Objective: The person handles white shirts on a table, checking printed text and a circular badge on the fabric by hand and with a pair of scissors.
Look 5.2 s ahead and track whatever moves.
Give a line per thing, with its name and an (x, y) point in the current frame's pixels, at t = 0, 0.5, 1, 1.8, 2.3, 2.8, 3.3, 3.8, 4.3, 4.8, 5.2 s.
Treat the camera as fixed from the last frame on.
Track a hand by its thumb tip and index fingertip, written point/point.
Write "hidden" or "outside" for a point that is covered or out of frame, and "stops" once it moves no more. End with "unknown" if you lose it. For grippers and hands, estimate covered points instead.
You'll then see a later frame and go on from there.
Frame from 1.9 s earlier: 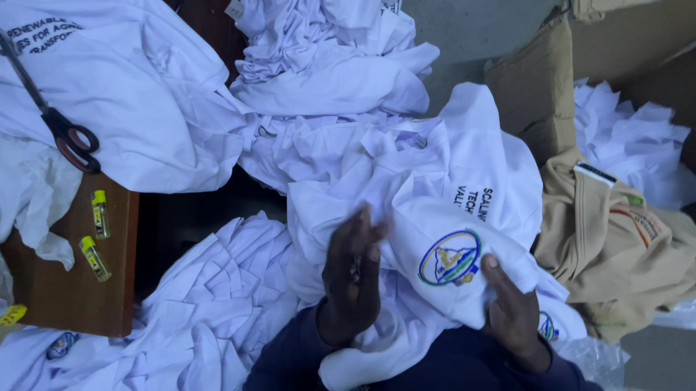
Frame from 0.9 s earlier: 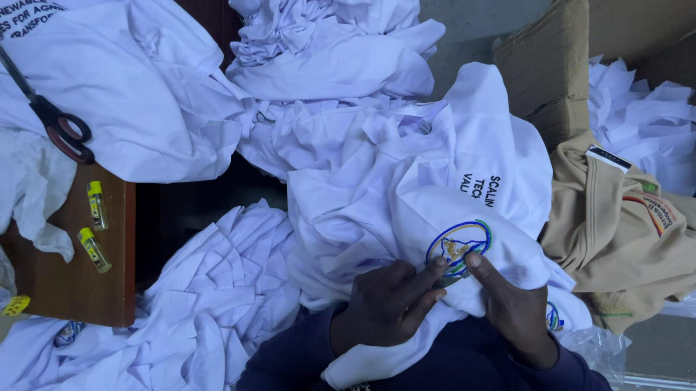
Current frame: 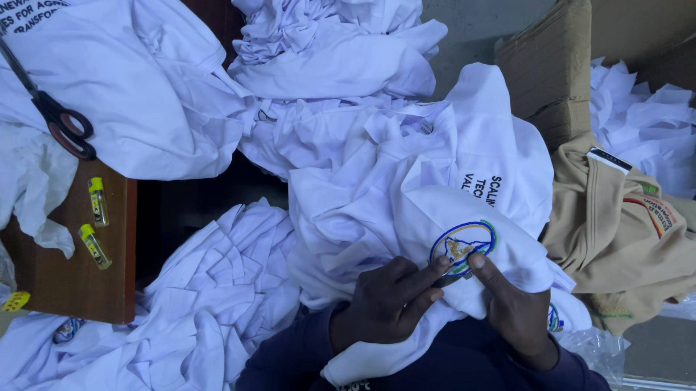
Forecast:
right hand: (472, 256)/(476, 230) (472, 273)/(469, 253) (473, 258)/(475, 232) (473, 279)/(474, 257) (478, 278)/(473, 257) (473, 278)/(472, 256) (474, 269)/(478, 242) (475, 278)/(473, 258) (479, 281)/(477, 261) (487, 277)/(485, 259) (476, 285)/(484, 259)

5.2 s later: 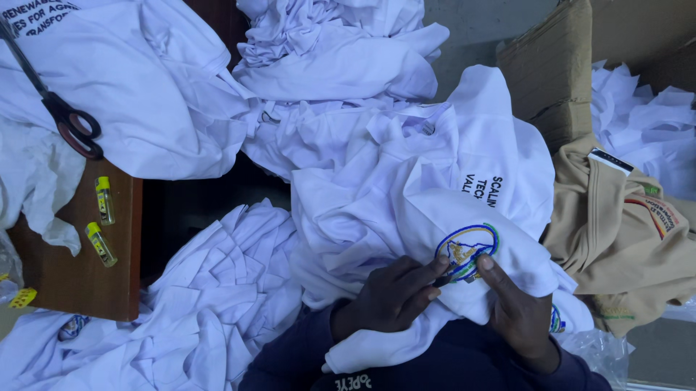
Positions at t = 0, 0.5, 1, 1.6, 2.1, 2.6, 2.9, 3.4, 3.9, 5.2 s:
left hand: (435, 291)/(441, 262) (426, 285)/(432, 253) (435, 289)/(442, 261) (434, 288)/(440, 259) (432, 289)/(439, 259) (427, 286)/(436, 260) (435, 288)/(437, 262) (435, 293)/(438, 264) (436, 287)/(437, 259) (434, 310)/(422, 243)
right hand: (476, 283)/(484, 258) (475, 282)/(480, 258) (481, 270)/(485, 242) (480, 282)/(485, 258) (477, 283)/(484, 259) (476, 282)/(478, 259) (483, 274)/(483, 251) (479, 281)/(496, 253) (490, 271)/(495, 253) (476, 280)/(508, 251)

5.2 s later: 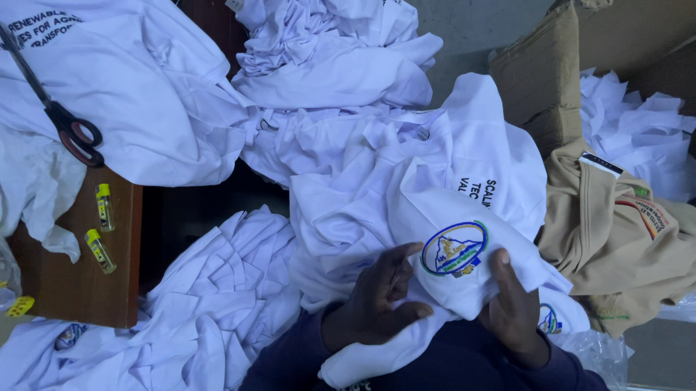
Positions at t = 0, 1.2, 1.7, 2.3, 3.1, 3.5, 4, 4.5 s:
small metal thread snips: hidden (451, 276) (450, 287) (453, 288) (440, 290) stops
left hand: (431, 312)/(419, 247) (446, 285)/(453, 260) (446, 301)/(455, 267) (449, 297)/(457, 270) (436, 304)/(440, 269) (436, 303)/(443, 269) (433, 301)/(439, 265) (433, 293)/(439, 271)
right hand: (472, 284)/(503, 254) (491, 245)/(480, 231) (480, 249)/(474, 233) (481, 251)/(467, 238) (495, 241)/(470, 227) (488, 241)/(464, 229) (490, 261)/(484, 232) (490, 240)/(470, 225)

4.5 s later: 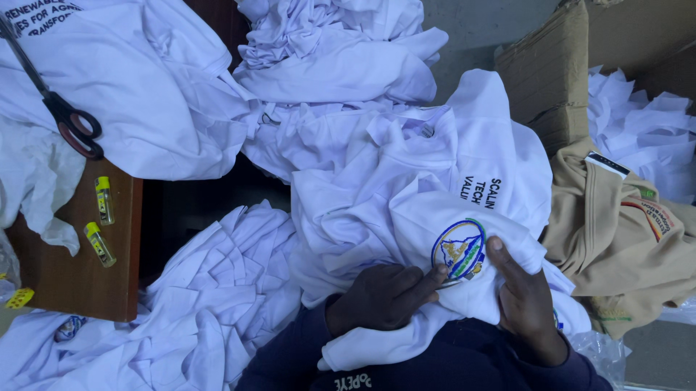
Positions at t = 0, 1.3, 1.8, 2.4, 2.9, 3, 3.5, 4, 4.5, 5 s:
white polo shirt with round badge and black text: (425, 226) (423, 229) (425, 228) (424, 226) (393, 158) (372, 109) (441, 180) (437, 197) (431, 199) (444, 193)
small metal thread snips: (442, 285) (420, 307) hidden hidden hidden hidden (386, 203) (420, 334) (481, 333) (414, 212)
left hand: (436, 292)/(443, 270) (436, 320)/(445, 296) (401, 270)/(402, 279) (359, 158)/(368, 134) (225, 138)/(216, 123) (254, 213)/(245, 193) (385, 199)/(411, 164) (420, 334)/(436, 332) (462, 355)/(485, 337) (411, 220)/(426, 195)
right hand: (495, 239)/(474, 223) (475, 260)/(462, 237) (481, 265)/(473, 239) (505, 306)/(493, 263) (597, 135)/(602, 103) (601, 89)/(642, 58) (609, 177)/(588, 166) (482, 239)/(479, 221) (471, 221)/(444, 197) (445, 236)/(448, 202)

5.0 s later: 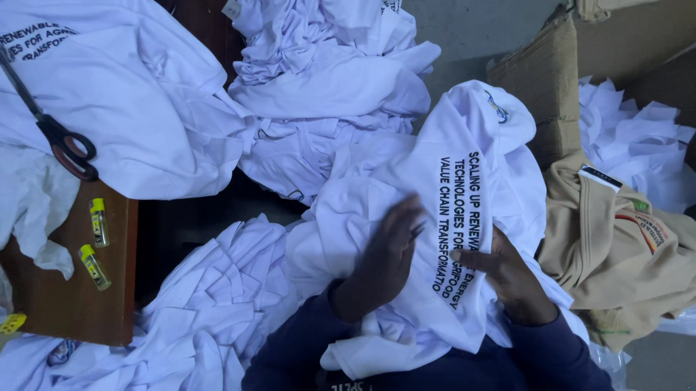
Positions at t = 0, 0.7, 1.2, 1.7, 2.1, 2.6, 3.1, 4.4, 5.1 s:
white polo shirt with round badge and black text: (444, 212) (447, 212) (447, 210) (448, 211) (447, 211) (447, 210) (441, 216) (453, 193) (498, 177)
white polo shirt with black text: (310, 150) (310, 150) (310, 150) (310, 150) (310, 150) (310, 150) (310, 150) (301, 151) (414, 196)
small metal thread snips: (414, 231) (431, 251) (432, 251) (431, 251) (432, 249) (430, 260) (422, 266) (227, 224) hidden
left hand: (412, 239)/(426, 215) (433, 259)/(437, 228) (431, 258)/(437, 226) (429, 259)/(436, 226) (436, 258)/(438, 225) (433, 268)/(432, 239) (434, 275)/(438, 246) (275, 221)/(272, 210) (326, 221)/(329, 219)
right hand: (446, 255)/(449, 220) (465, 246)/(462, 218) (466, 249)/(462, 220) (469, 251)/(462, 223) (466, 250)/(460, 223) (472, 239)/(463, 218) (446, 270)/(442, 230) (473, 217)/(506, 166) (440, 235)/(444, 220)

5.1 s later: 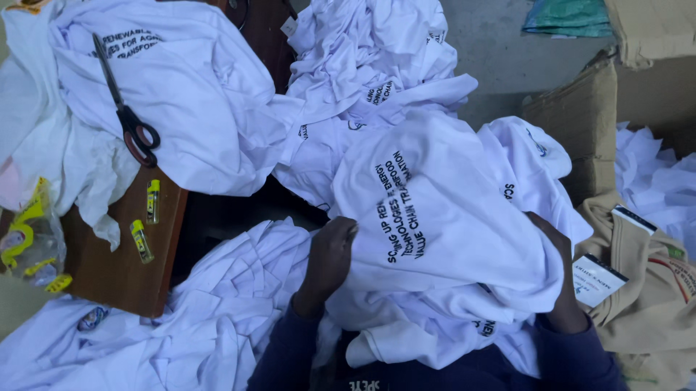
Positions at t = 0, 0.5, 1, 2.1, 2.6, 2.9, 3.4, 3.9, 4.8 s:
white polo shirt with black text: (440, 217) (470, 214) (408, 215) (438, 243) (430, 248) (420, 239) stops
small metal thread snips: hidden hidden (278, 296) (390, 326) (397, 236) (433, 287) (431, 308) (429, 305) hidden
left hand: (357, 228)/(359, 228) (373, 221)/(380, 221) (358, 274)/(361, 273) (388, 314)/(425, 317) (371, 233)/(396, 219) (441, 290)/(443, 273) (432, 315)/(438, 283) (428, 313)/(430, 289) (432, 308)/(436, 290)
right hand: (462, 260)/(467, 245) (535, 271)/(518, 268) (527, 309)/(475, 292) (482, 271)/(456, 260) (463, 301)/(453, 273) (477, 288)/(457, 270) (462, 309)/(451, 285) (466, 302)/(453, 279) (466, 302)/(455, 276)

